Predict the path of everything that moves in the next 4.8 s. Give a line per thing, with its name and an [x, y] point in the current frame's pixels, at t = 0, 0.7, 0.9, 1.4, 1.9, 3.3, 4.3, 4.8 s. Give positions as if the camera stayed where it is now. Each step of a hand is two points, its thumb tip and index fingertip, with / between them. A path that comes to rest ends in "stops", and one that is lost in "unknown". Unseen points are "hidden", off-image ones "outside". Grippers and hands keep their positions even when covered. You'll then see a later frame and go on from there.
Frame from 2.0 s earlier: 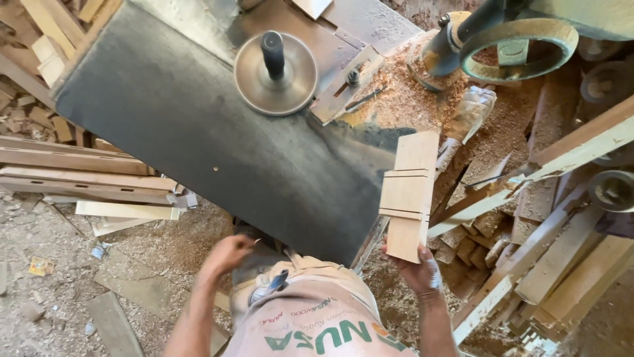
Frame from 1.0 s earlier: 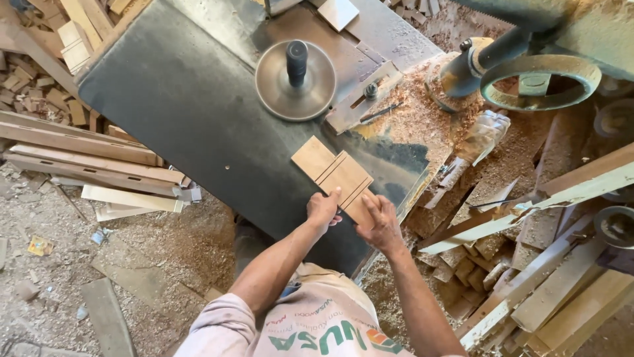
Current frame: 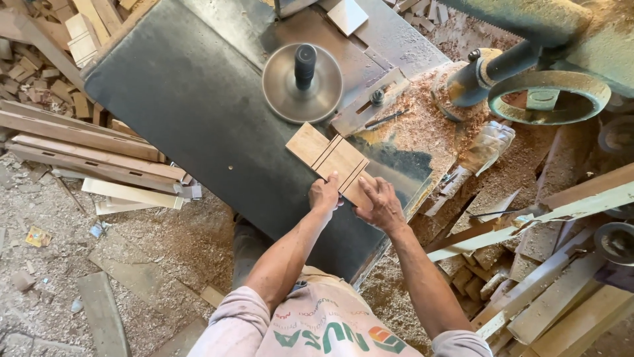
grooved wooden block with tenons: [339, 166] [331, 160] [328, 157] [324, 155] [320, 151] [313, 143] [307, 143] [304, 142]
left hand: [334, 174]/[337, 190] [330, 169]/[328, 184] [326, 166]/[325, 181] [320, 166]/[315, 174] [320, 167]/[311, 173] [313, 166]/[304, 170] [302, 163]/[293, 165] [296, 160]/[287, 161]
right hand: [355, 209]/[360, 180] [346, 205]/[352, 175] [341, 202]/[349, 174] [333, 200]/[344, 172] [328, 197]/[339, 168] [315, 191]/[327, 165] [301, 188]/[317, 166] [290, 186]/[310, 166]

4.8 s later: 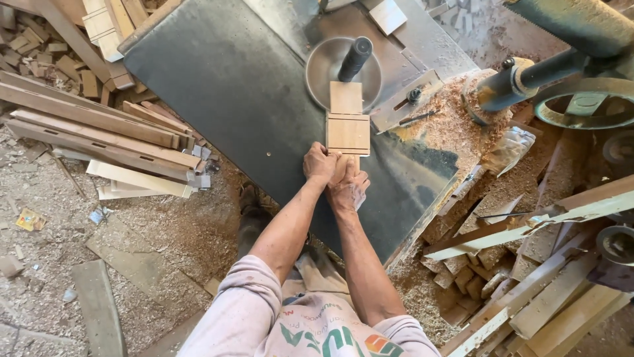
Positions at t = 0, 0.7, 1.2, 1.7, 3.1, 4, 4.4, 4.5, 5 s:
grooved wooden block with tenons: [348, 134] [348, 144] [359, 191] [380, 168] [385, 224] [370, 224] [398, 201] [384, 184] [384, 190]
left hand: [337, 151]/[327, 151] [334, 161]/[325, 160] [355, 215]/[335, 205] [405, 205]/[375, 193] [357, 240]/[347, 244] [360, 226]/[352, 232] [333, 215]/[325, 223] [320, 213]/[315, 221] [312, 210]/[309, 220]
right hand: [331, 176]/[352, 158] [321, 187]/[348, 170] [341, 241]/[365, 219] [388, 215]/[387, 202] [361, 274]/[403, 250] [366, 261]/[364, 258] [371, 203]/[368, 213] [359, 193]/[358, 205] [361, 191]/[356, 198]

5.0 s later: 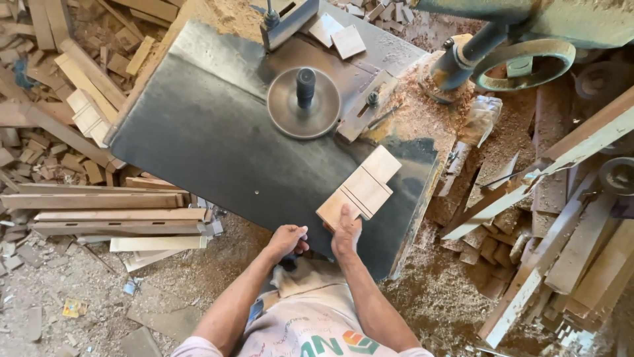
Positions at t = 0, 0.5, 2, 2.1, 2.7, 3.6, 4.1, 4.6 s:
grooved wooden block with tenons: [364, 191] [362, 187] [386, 223] [401, 215] [411, 211] [365, 189] [358, 171] [354, 168]
left hand: [307, 227]/[307, 237] [307, 226]/[308, 236] [357, 241]/[350, 244] [354, 240]/[348, 243] [355, 228]/[349, 233] [363, 199]/[356, 211] [354, 184]/[345, 195] [351, 181]/[343, 192]
right hand: [342, 199]/[341, 206] [341, 196]/[340, 209] [399, 266]/[413, 232] [423, 257]/[417, 233] [437, 249]/[415, 239] [385, 226]/[394, 198] [380, 209]/[388, 182] [377, 205]/[385, 178]

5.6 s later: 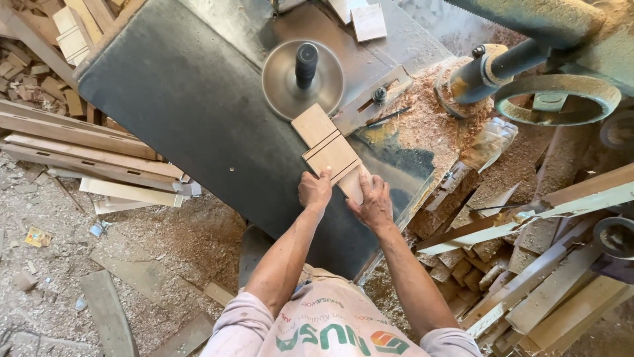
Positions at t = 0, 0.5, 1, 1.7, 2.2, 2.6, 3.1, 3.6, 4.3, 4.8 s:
grooved wooden block with tenons: [331, 158] [328, 152] [325, 150] [321, 147] [319, 145] [318, 143] [315, 143] [314, 142] [326, 194] [350, 234]
left hand: [326, 170]/[315, 180] [322, 165]/[312, 175] [319, 162]/[309, 172] [315, 159]/[306, 168] [314, 157]/[305, 167] [312, 156]/[302, 165] [309, 151]/[298, 161] [304, 151]/[294, 158] [318, 209]/[306, 213] [351, 269]/[339, 255]
right hand: [348, 201]/[361, 174] [345, 196]/[358, 170] [340, 194]/[354, 168] [338, 191]/[352, 165] [335, 189]/[350, 163] [329, 190]/[346, 165] [322, 191]/[341, 167] [313, 191]/[336, 169] [332, 242]/[352, 215] [360, 284]/[366, 253]

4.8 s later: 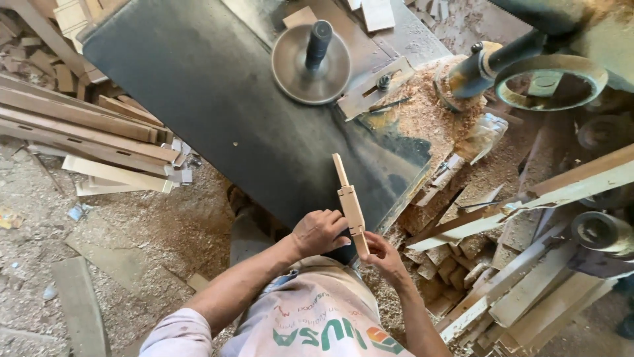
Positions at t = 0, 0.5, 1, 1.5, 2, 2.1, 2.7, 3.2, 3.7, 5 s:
grooved wooden block with tenons: [351, 208] [358, 216] [387, 215] [346, 202] [337, 194] [339, 191] [341, 179] [343, 158] [341, 150] [332, 137]
left hand: [352, 238]/[340, 226] [357, 237]/[359, 230] [366, 228]/[360, 207] [338, 193]/[333, 192] [333, 191]/[325, 203] [332, 194]/[324, 212] [330, 185]/[326, 196] [334, 165]/[323, 174] [330, 160]/[321, 168] [322, 147]/[313, 156]
right hand: [358, 258]/[363, 231] [367, 267]/[366, 242] [453, 237]/[423, 222] [381, 238]/[368, 223] [337, 235]/[366, 204] [341, 231]/[368, 201] [349, 220]/[367, 197] [354, 201]/[370, 177] [351, 193]/[368, 169] [343, 179]/[360, 155]

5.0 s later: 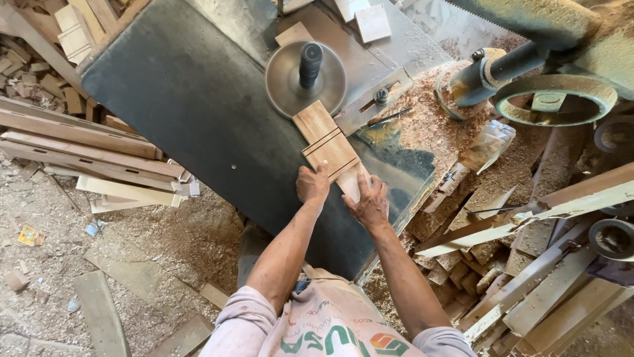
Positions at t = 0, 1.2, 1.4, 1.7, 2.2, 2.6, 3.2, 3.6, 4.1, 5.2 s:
grooved wooden block with tenons: [331, 155] [323, 147] [323, 146] [322, 144] stops
left hand: [321, 166]/[313, 174] [316, 156]/[309, 168] [316, 155]/[308, 167] [315, 155]/[307, 166] [314, 162]/[305, 167] [312, 157]/[301, 163] [308, 154]/[296, 158] [305, 154]/[293, 158] [301, 155]/[293, 157] [312, 158]/[301, 164]
right hand: [343, 197]/[360, 173] [335, 190]/[352, 166] [333, 190]/[351, 166] [331, 190]/[350, 166] [327, 189]/[347, 167] [321, 189]/[343, 169] [312, 190]/[338, 171] [308, 191]/[335, 173] [307, 190]/[332, 173] [324, 192]/[341, 172]

